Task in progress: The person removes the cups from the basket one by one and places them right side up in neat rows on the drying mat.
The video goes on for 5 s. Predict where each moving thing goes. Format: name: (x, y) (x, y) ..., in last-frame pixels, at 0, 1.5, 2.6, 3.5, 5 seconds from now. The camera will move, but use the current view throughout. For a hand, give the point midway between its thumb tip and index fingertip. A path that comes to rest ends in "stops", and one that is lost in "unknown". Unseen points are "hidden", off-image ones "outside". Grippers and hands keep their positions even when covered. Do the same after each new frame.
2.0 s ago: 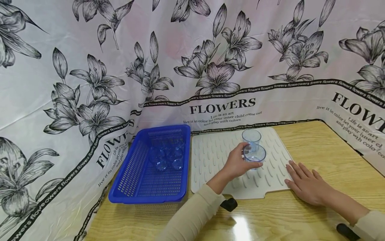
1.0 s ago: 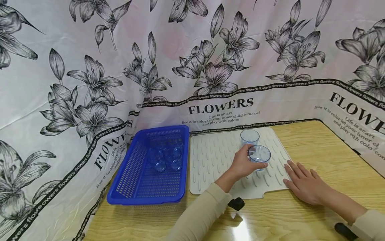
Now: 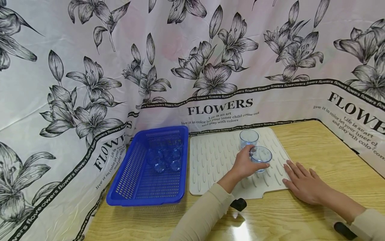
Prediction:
left hand: (264, 153) (256, 156) (245, 162) (205, 152) (162, 151)

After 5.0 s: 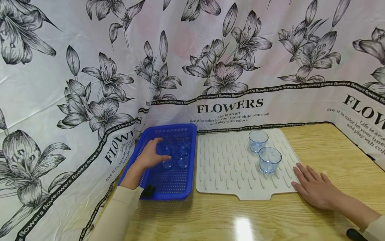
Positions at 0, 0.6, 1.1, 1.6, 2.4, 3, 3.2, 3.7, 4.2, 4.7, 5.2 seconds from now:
clear blue glass cup: (165, 157) (165, 157) (164, 158) (164, 158) (160, 153) (158, 146) (159, 144) (166, 141) (176, 138) (188, 135) (198, 135)
left hand: (170, 147) (167, 149) (169, 153) (169, 155) (164, 148) (163, 140) (164, 136) (170, 132) (181, 130) (192, 129) (202, 130)

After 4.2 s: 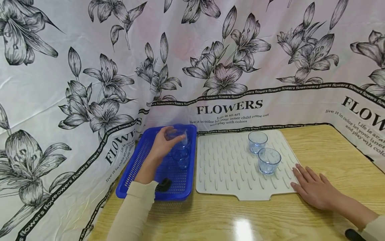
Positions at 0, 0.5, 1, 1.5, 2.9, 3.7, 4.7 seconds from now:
clear blue glass cup: (176, 139) (188, 136) (198, 135) (202, 136) (223, 138) (233, 138) (233, 143)
left hand: (181, 131) (192, 130) (202, 130) (207, 131) (226, 133) (237, 135) (234, 139)

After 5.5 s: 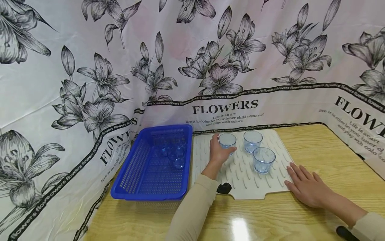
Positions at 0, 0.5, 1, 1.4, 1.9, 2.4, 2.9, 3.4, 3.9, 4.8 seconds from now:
left hand: (229, 139) (227, 136) (226, 137) (225, 142) (217, 145) (198, 144) (178, 148) (176, 151) (177, 153) (181, 157)

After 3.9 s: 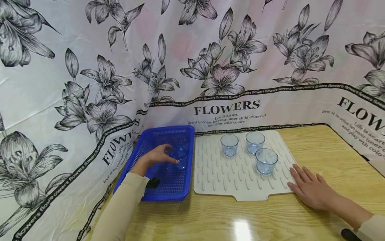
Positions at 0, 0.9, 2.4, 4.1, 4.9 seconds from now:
clear blue glass cup: (179, 158) (178, 158) (176, 153) (189, 143) (199, 146)
left hand: (179, 154) (183, 158) (182, 150) (195, 141) (203, 144)

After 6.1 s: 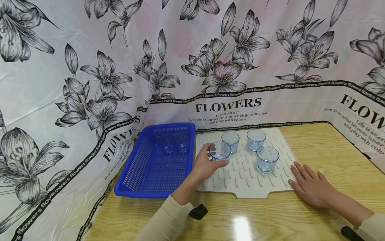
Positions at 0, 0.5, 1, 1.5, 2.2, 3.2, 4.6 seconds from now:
clear blue glass cup: (220, 153) (227, 157) (231, 158) (233, 161) (234, 163) stops
left hand: (224, 151) (230, 154) (234, 156) (236, 157) (237, 159) (237, 158) (220, 152)

